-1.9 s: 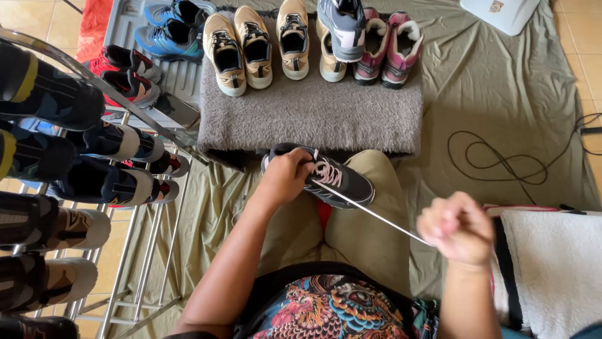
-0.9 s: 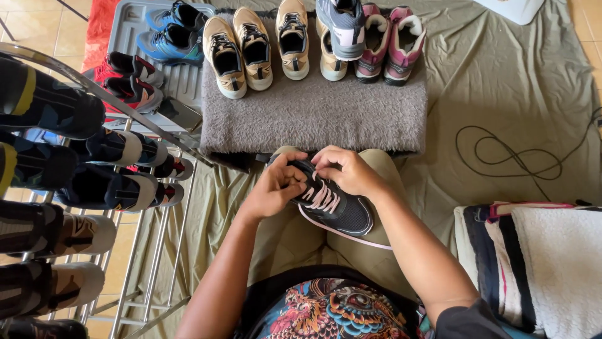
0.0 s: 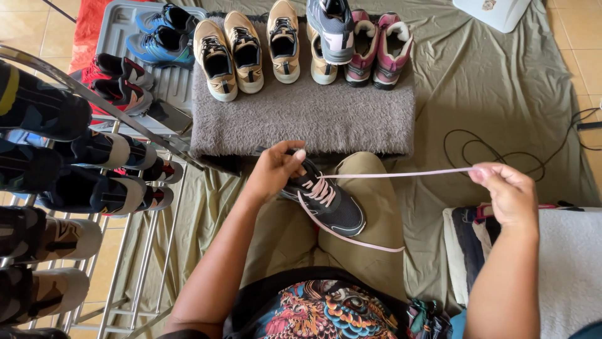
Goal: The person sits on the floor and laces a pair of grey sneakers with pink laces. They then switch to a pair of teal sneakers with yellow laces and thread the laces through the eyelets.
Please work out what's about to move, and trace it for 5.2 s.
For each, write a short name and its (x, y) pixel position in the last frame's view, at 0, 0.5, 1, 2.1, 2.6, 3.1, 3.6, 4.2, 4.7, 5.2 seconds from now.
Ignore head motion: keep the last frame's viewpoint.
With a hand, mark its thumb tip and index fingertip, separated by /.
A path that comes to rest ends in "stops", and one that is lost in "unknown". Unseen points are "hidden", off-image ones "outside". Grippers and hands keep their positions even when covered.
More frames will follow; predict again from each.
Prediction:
grey sneaker with pink trim: (318, 195) (319, 202) (314, 187) (309, 181) (308, 181) (309, 182) (314, 185) (314, 184) (307, 185) (317, 162)
pink shoelace: (324, 187) (324, 200) (327, 185) (322, 163) (323, 161) (321, 184) (324, 183) (324, 178) (312, 158) (323, 159)
left hand: (302, 157)/(304, 147) (307, 181)/(312, 175) (313, 163)/(304, 166) (301, 163)/(303, 167) (303, 173)/(305, 166) (304, 178)/(305, 172) (299, 190)/(319, 163) (294, 188)/(300, 138) (298, 179)/(308, 165) (293, 174)/(298, 158)
right hand: (485, 174)/(481, 169) (373, 179)/(375, 171) (333, 167)/(333, 164) (310, 173)/(312, 177) (307, 171)/(313, 175) (312, 173)/(314, 169) (365, 52)/(368, 51) (317, 127)/(318, 134) (308, 171)/(317, 169) (321, 188)/(327, 173)

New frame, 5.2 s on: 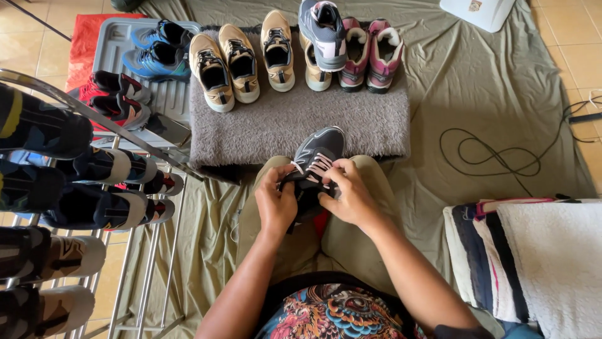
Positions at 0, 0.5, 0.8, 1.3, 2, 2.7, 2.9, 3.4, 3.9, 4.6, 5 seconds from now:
grey sneaker with pink trim: (312, 171) (319, 173) (324, 158) (319, 163) (326, 173) (326, 171) (326, 171) (326, 171) (326, 172) (326, 165) (325, 161)
pink shoelace: (319, 168) (326, 165) (328, 162) (321, 164) (326, 176) stops
left hand: (290, 184)/(294, 168) (307, 188)/(311, 176) (316, 190)/(317, 170) (314, 184)/(309, 178) (310, 196)/(315, 183) (309, 197)/(313, 182) (309, 199)/(313, 182) (310, 197)/(310, 184) (311, 197)/(311, 187) (310, 196)/(305, 195) (306, 199)/(317, 184)
right hand: (318, 197)/(323, 182) (324, 192)/(335, 185) (338, 180)/(337, 161) (331, 180)/(337, 174) (334, 175)/(335, 172) (335, 176)/(338, 173) (337, 178)/(338, 177) (342, 177)/(340, 180) (326, 205)/(334, 174) (336, 185)/(346, 196) (336, 186)/(340, 183)

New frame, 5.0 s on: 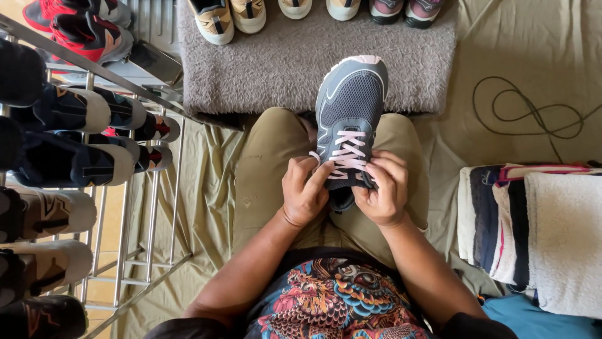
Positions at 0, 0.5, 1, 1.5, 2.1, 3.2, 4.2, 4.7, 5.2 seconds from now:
grey sneaker with pink trim: (349, 132) (351, 135) (352, 134) (348, 138) (334, 141) (334, 140) (340, 146) stops
pink shoelace: (347, 153) (348, 157) (348, 155) (344, 141) (329, 121) (335, 115) (334, 111) (344, 105) (341, 104)
left hand: (320, 177)/(335, 161) (321, 178)/(335, 167) (318, 176)/(327, 169) (323, 162)/(327, 156) (323, 143)/(321, 144) (321, 140)/(316, 135) (343, 76)/(349, 95) (347, 105)/(344, 99) (338, 93)/(345, 103)
right hand: (361, 167)/(367, 164) (358, 174)/(364, 170) (356, 171)/(367, 169) (357, 154)/(365, 162) (339, 149)/(339, 129) (359, 133)/(358, 128) (325, 128)/(328, 120) (394, 73)/(400, 62) (340, 116)/(361, 69)

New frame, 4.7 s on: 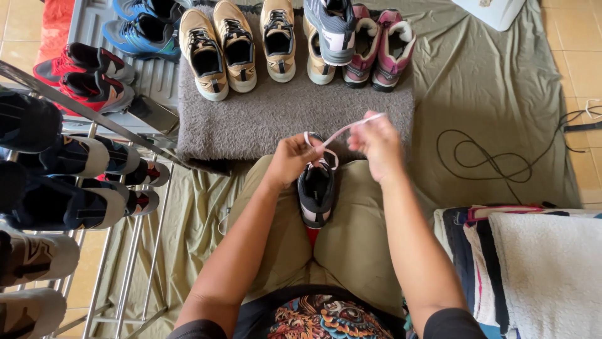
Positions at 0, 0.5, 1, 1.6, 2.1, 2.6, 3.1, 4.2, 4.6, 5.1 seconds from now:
pink shoelace: (322, 151) (318, 150) (318, 157) (313, 160) (315, 159) (323, 165) (331, 164) (321, 171) (323, 168) (313, 157)
left hand: (323, 151)/(322, 146) (316, 141)/(322, 149) (298, 136)/(304, 145) (246, 161)/(236, 149) (312, 182)/(310, 163) (319, 167)/(322, 158) (319, 165)/(320, 159) (317, 164)/(321, 158) (319, 166)/(322, 159) (317, 168)/(316, 158)
right hand: (362, 125)/(366, 116) (318, 160)/(334, 122) (341, 152)/(340, 143) (356, 169)/(352, 160) (319, 170)/(320, 164) (321, 170)/(327, 165) (380, 192)/(380, 193) (329, 173)/(329, 167) (323, 170)/(330, 161) (317, 169)/(322, 157)

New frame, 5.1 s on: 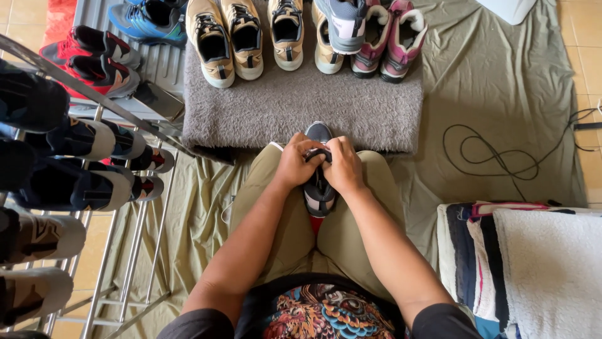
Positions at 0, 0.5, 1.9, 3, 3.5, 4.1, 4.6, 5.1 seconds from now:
grey sneaker with pink trim: (319, 169) (315, 171) (331, 166) (329, 176) (321, 178) (324, 169) (315, 172) (310, 181)
pink shoelace: (320, 148) (312, 151) (324, 146) (335, 158) (327, 170) (328, 163) (325, 172) (323, 180)
left hand: (323, 159)/(323, 149) (307, 166)/(310, 163) (329, 162)/(326, 160) (322, 166)/(323, 158) (316, 170)/(312, 164) (320, 179)/(318, 176) (263, 162)/(258, 132) (273, 168)/(263, 163)
right hand: (323, 160)/(329, 147) (318, 162)/(322, 156) (338, 150)/(341, 143) (319, 182)/(323, 180) (371, 177)/(367, 171) (325, 159)/(316, 160) (321, 185)/(332, 194) (337, 156)/(332, 181)

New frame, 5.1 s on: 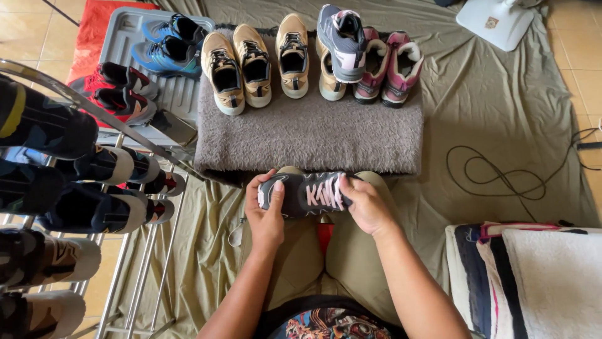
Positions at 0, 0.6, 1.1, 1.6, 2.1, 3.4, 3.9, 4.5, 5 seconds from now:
grey sneaker with pink trim: (312, 193) (306, 192) (303, 191) (307, 188) (308, 189) (307, 190) (306, 188) (305, 187) (307, 177)
pink shoelace: (325, 192) (318, 187) (315, 182) (316, 180) (318, 181) (317, 182) (328, 179) (315, 180) (304, 162)
left hand: (277, 182)/(267, 177) (268, 184)/(260, 181) (269, 183)/(258, 181) (278, 183)/(262, 181) (273, 177)/(266, 178) (274, 178)/(266, 176) (336, 191)/(327, 156) (332, 202)/(316, 160) (295, 184)/(266, 162)
right hand: (337, 169)/(334, 193) (328, 179)/(327, 190) (327, 169)/(332, 192) (331, 171)/(334, 185) (331, 171)/(328, 180) (340, 172)/(337, 176) (333, 166)/(333, 174) (345, 162)/(348, 159) (341, 200)/(347, 184)

